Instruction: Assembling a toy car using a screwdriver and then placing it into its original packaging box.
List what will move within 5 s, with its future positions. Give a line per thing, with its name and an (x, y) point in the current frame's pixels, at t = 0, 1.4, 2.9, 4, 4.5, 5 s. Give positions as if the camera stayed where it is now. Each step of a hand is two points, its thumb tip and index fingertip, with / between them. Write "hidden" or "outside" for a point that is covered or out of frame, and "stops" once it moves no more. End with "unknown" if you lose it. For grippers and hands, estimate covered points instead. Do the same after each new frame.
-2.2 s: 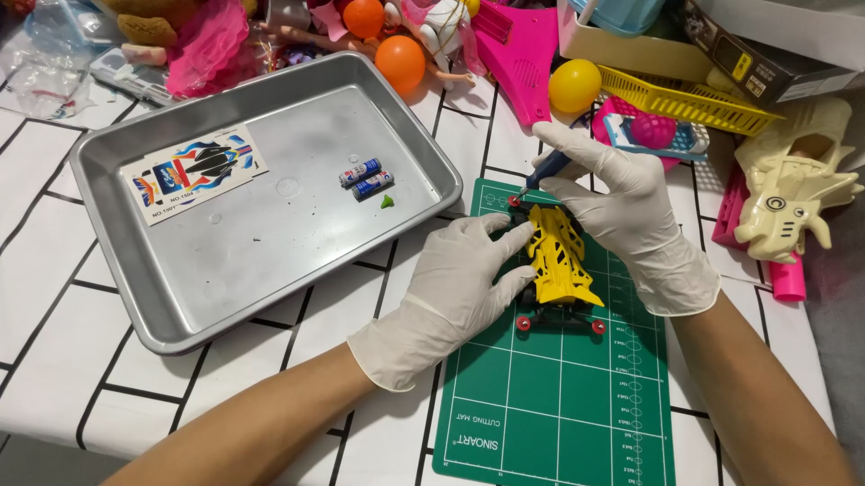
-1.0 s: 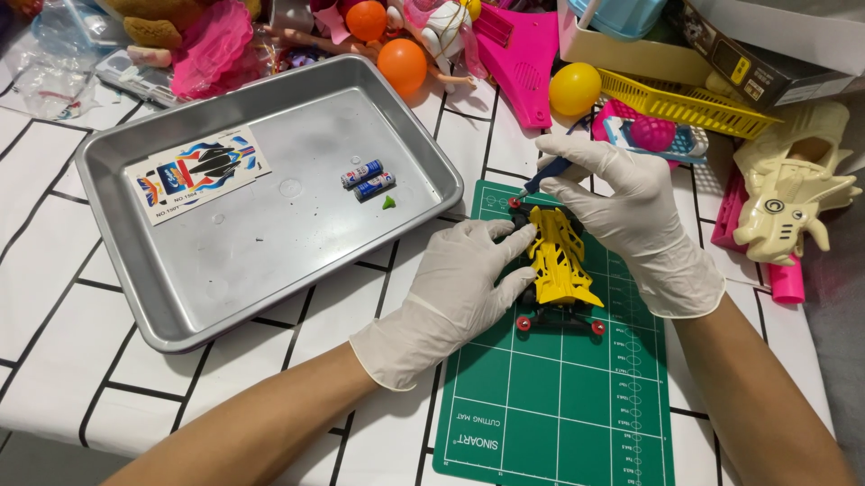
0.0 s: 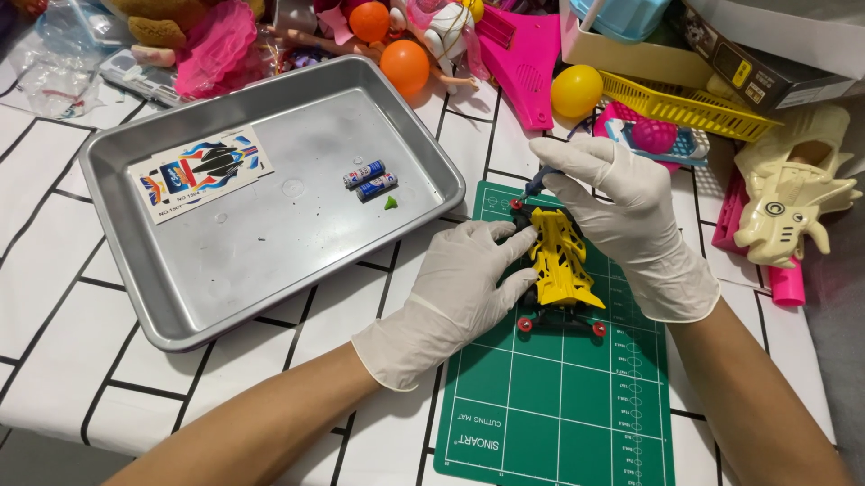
blue-handled screwdriver: (539, 181) (536, 183) (542, 183) (569, 173) (575, 171) (583, 169)
left hand: (531, 272)/(536, 228) (533, 271)/(537, 228) (532, 272)/(536, 230) (536, 239)/(504, 245) (260, 249)/(277, 244) (270, 220)/(276, 223)
right hand: (545, 171)/(538, 141) (539, 175)/(528, 142) (539, 192)/(525, 143) (552, 185)/(559, 127) (556, 184)/(563, 147) (563, 183)/(575, 143)

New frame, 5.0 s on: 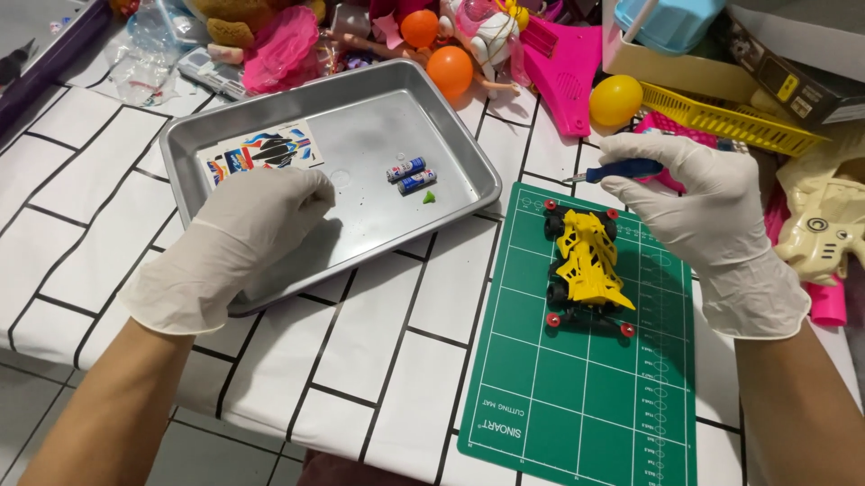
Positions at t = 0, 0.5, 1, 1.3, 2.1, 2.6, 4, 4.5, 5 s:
blue-handled screwdriver: (619, 170) (720, 232) (679, 296) (663, 305) (663, 305) (650, 305) (657, 290) (654, 290) (742, 232)
tiny screw: hidden hidden (596, 266) (585, 270) (588, 270) (594, 273) (601, 267) (600, 270) (652, 212)
left hand: (318, 205)/(322, 209) (557, 265)/(566, 253) (574, 255)/(581, 247) (575, 264)/(586, 257) (581, 268)/(589, 258) (575, 262)/(583, 254) (580, 271)/(585, 245) (582, 272)/(588, 245) (598, 303)/(608, 257)
right hand: (599, 183)/(613, 145) (701, 238)/(721, 204) (668, 306)/(693, 273) (650, 318)/(678, 287) (652, 316)/(679, 282) (639, 313)/(663, 285) (658, 298)/(668, 269) (657, 299)/(666, 269) (742, 223)/(775, 198)

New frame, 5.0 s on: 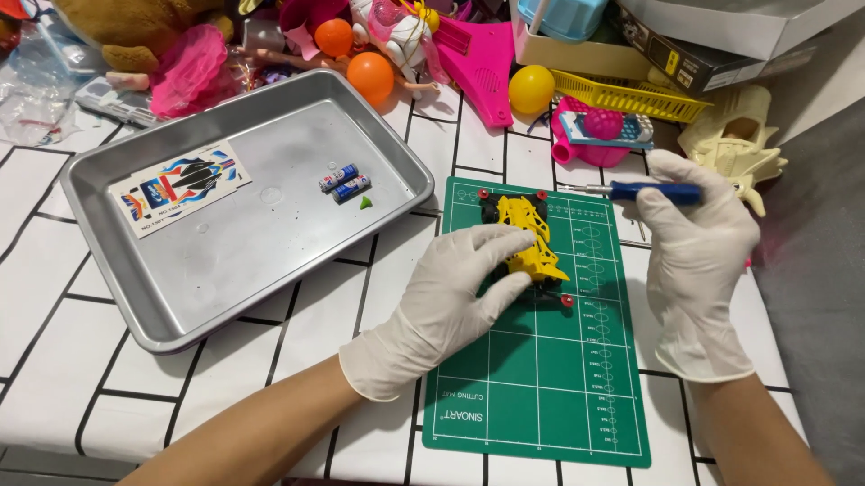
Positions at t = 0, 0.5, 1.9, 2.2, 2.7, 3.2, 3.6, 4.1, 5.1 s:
blue-handled screwdriver: (642, 193) (590, 142) (566, 160) (563, 160) (560, 159) (563, 160) stops
tiny screw: (562, 186) (552, 179) (540, 194) stops
left hand: (527, 278)/(530, 233) (544, 309)/(537, 244) (546, 308)/(535, 252) stops
right hand: (640, 186)/(663, 159) (584, 145)/(604, 85) (564, 164)/(561, 124) (563, 160)/(562, 114) (564, 156)/(554, 116) (557, 167)/(559, 125) (566, 163)/(564, 116) (578, 158)/(564, 117) (568, 166)/(564, 117)

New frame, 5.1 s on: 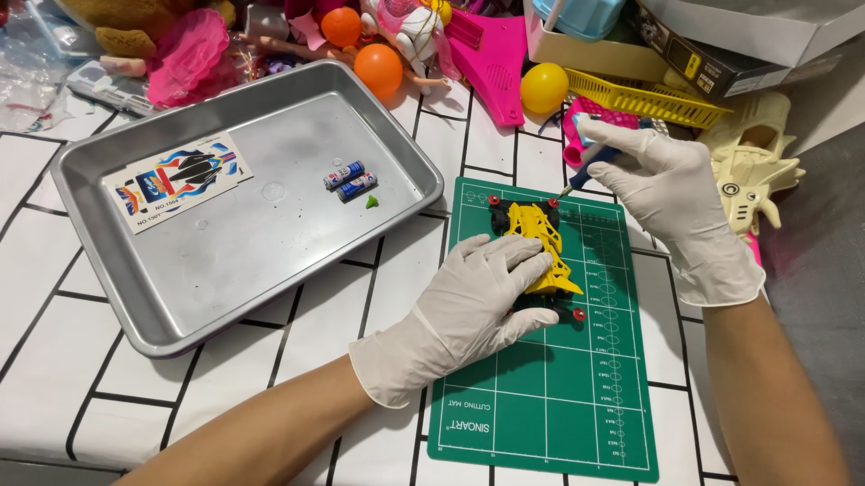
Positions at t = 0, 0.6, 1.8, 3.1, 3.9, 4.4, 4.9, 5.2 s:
yellow toy car: (538, 248) (538, 248) (541, 251) (543, 241) (539, 245) (530, 274) (502, 210) (508, 206)
blue-handled screwdriver: (588, 169) (588, 168) (671, 214) (740, 327) stops
gray cardboard box base: (752, 27) (752, 27) (752, 27) (752, 27) outside (683, 169) (590, 309) (577, 302)
left hand: (558, 320)/(550, 261) (558, 319)/(549, 260) (556, 297)/(537, 233) (559, 256)/(486, 162) (560, 266)/(522, 237) (532, 296)/(528, 280) (508, 220)/(510, 205) (529, 219)/(512, 196)
right hand: (587, 171)/(586, 120) (580, 174)/(584, 118) (663, 222)/(673, 205) (796, 131)/outside (864, 31)/outside (694, 283)/(698, 300) (555, 403)/(554, 372) (612, 297)/(617, 253)

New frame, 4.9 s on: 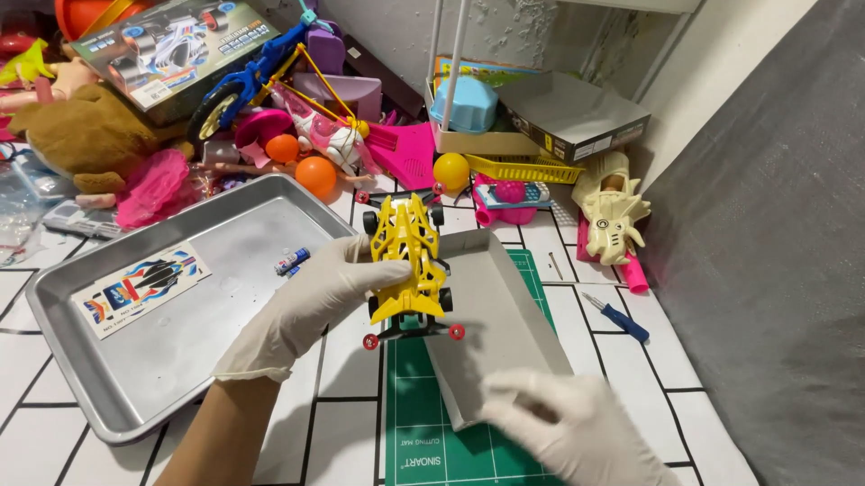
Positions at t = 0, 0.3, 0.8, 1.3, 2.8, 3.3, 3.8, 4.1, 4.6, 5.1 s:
yellow toy car: (407, 262) (412, 259) (452, 290) (454, 288) (438, 295) stops
gray cardboard box base: (493, 328) (494, 330) (464, 333) stops
sticker sheet with black center: (145, 288) (145, 288) (145, 288) (145, 288) (145, 288) (198, 271) (208, 272) (202, 269) stops
sticker sheet with blue and orange decals: hidden hidden hidden hidden hidden hidden (170, 307) (162, 299) (152, 291) (145, 277)
left hand: (412, 269)/(418, 259) (424, 264)/(419, 252) (464, 301)/(453, 287) (459, 294)/(440, 284) (214, 249)/(196, 236) (228, 293)/(188, 283) (189, 303)/(180, 263) (145, 301)/(159, 258) (154, 313)/(141, 263) (138, 277)/(128, 246)
right hand: (486, 417)/(484, 392) (527, 323)/(525, 287) (520, 295)/(517, 269) (455, 306)/(479, 239) (496, 273)/(489, 251) (511, 260)/(506, 249) stops

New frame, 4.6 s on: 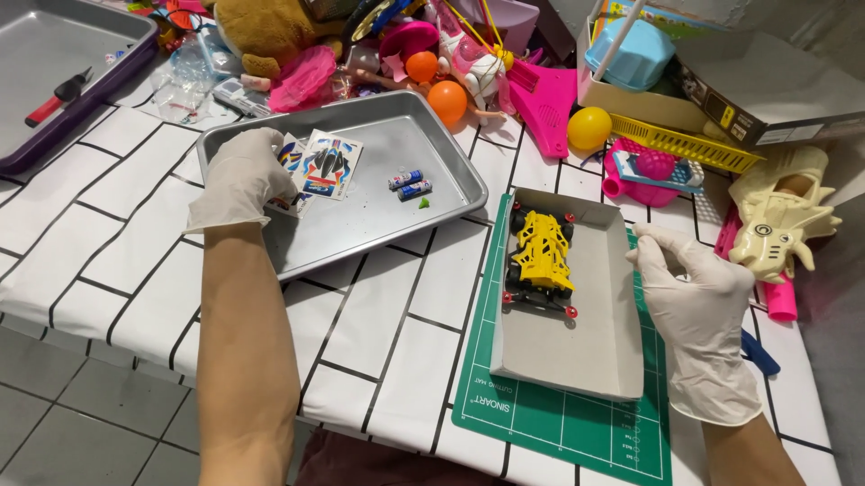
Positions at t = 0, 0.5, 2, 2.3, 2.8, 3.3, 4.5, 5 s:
gray cardboard box base: (569, 297) (569, 297) (569, 297) (569, 297) (577, 292) (573, 291) (572, 346) (572, 346)
dark printed box lid: (768, 89) (768, 89) (768, 89) (768, 89) (773, 86) (770, 82) (638, 156) (624, 253)
sticker sheet with blue and orange decals: (289, 175) (286, 161) (575, 340) (571, 345) (562, 343) (562, 343) (562, 343) hidden
left hand: (286, 196)/(283, 148) (280, 160)/(276, 131) (561, 316)/(580, 310) (544, 316)/(561, 309) (520, 207)/(528, 195) (523, 210)/(531, 205) (551, 193)/(549, 140) (572, 239)/(570, 204)
right hand: (651, 234)/(644, 225) (647, 234)/(643, 224) (599, 317)/(584, 287) (692, 241)/(697, 216) (770, 159)/(776, 123) (741, 156)/(763, 122) (745, 316)/(702, 248) (719, 278)/(726, 206)

